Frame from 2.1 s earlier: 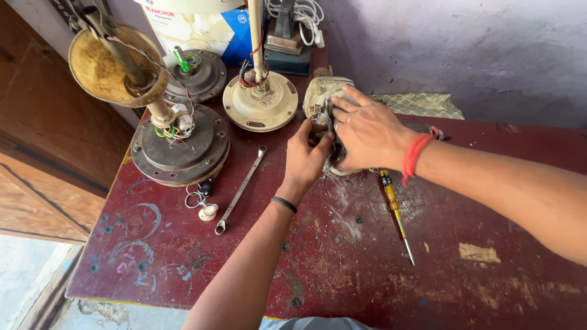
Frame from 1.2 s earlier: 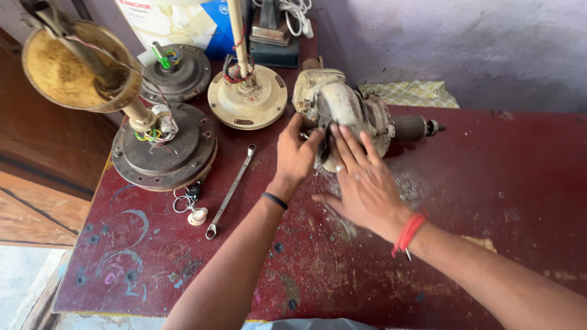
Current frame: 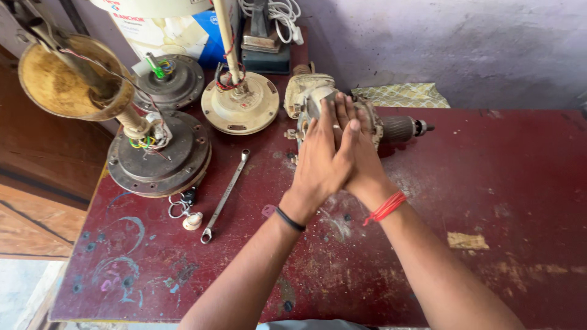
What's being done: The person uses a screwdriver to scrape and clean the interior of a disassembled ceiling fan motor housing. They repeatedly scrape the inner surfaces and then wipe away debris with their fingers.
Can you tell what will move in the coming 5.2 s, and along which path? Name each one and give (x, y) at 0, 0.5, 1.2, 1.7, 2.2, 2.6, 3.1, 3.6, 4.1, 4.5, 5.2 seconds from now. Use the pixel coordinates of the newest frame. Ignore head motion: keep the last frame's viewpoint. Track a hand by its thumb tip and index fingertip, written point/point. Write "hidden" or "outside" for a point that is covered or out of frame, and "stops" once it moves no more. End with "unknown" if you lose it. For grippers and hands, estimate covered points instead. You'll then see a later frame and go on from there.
dark grey sandpaper piece: (323, 99) (330, 112) (339, 130) (336, 113) (330, 117) (332, 110) (319, 119) (333, 121) (335, 99) stops
left hand: (352, 125)/(322, 104) (342, 107)/(317, 102) (368, 98)/(311, 96) (362, 93)/(310, 90) (361, 105)/(307, 96) (369, 104)/(311, 90) (372, 122)/(309, 98) (376, 149)/(322, 115) (385, 132)/(333, 94) (384, 147)/(341, 103) (361, 159)/(337, 119)
right hand: (316, 151)/(330, 103) (325, 212)/(329, 202) (328, 231)/(329, 224) (325, 234)/(327, 227) (333, 229)/(334, 232) (332, 229)/(334, 234) (332, 229)/(335, 235) (331, 229)/(336, 236) (333, 228)/(337, 236) (335, 226)/(338, 234) (358, 195)/(358, 200)

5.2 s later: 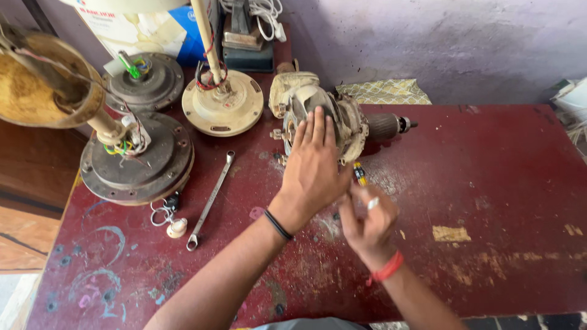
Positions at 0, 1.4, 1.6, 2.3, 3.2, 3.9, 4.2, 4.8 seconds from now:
dark grey sandpaper piece: (318, 104) (321, 112) (317, 110) (301, 96) (298, 97) (322, 117) (312, 105) (315, 115)
left hand: (347, 159)/(322, 119) (294, 130)/(292, 135) (292, 127)/(292, 134) (291, 126)/(292, 131) (293, 126)/(293, 140) (295, 128)/(292, 142) stops
right hand: (345, 196)/(345, 200) (310, 117)/(324, 91) (310, 116)/(326, 91) (299, 105)/(310, 99) (305, 102)/(310, 99) (312, 125)/(324, 102) (311, 104)/(322, 89) (309, 124)/(326, 102)

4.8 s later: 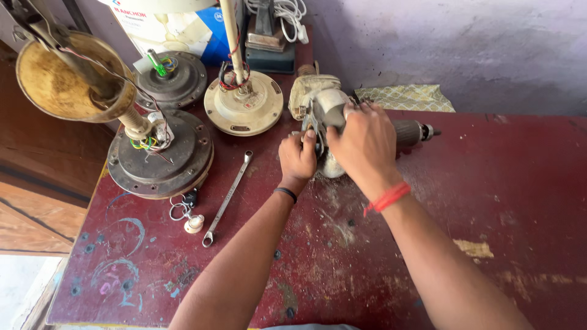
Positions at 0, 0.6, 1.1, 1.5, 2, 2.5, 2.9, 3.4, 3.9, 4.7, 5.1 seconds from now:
dark grey sandpaper piece: (336, 116) (324, 105) (327, 110) (347, 111) (340, 119) (332, 127) (326, 135) (348, 144) (341, 135) (343, 116) (345, 126)
right hand: (329, 125)/(347, 103) (324, 114)/(334, 100) (322, 122)/(324, 118) (361, 104)/(349, 97) (328, 113)/(324, 94) (310, 129)/(320, 102) (332, 170)/(335, 136) (336, 148)/(360, 115) (331, 137)/(356, 107) (329, 120)/(349, 98) (332, 127)/(352, 106)

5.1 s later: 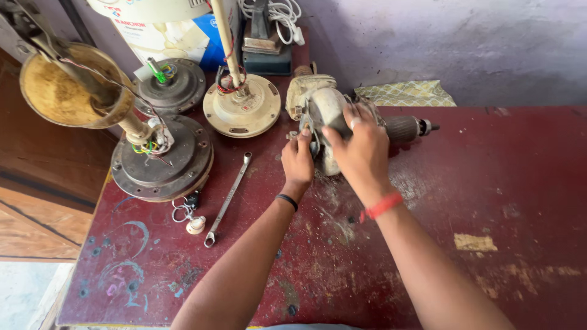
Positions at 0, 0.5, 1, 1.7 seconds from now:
dark grey sandpaper piece: (340, 126) (332, 169) (333, 180) (270, 139)
left hand: (304, 128)/(307, 143) (315, 166)/(314, 169) (332, 172)/(338, 171) (261, 121)/(255, 114)
right hand: (328, 128)/(346, 107) (353, 181)/(357, 165) (339, 194)/(340, 170) (347, 224)/(346, 217)

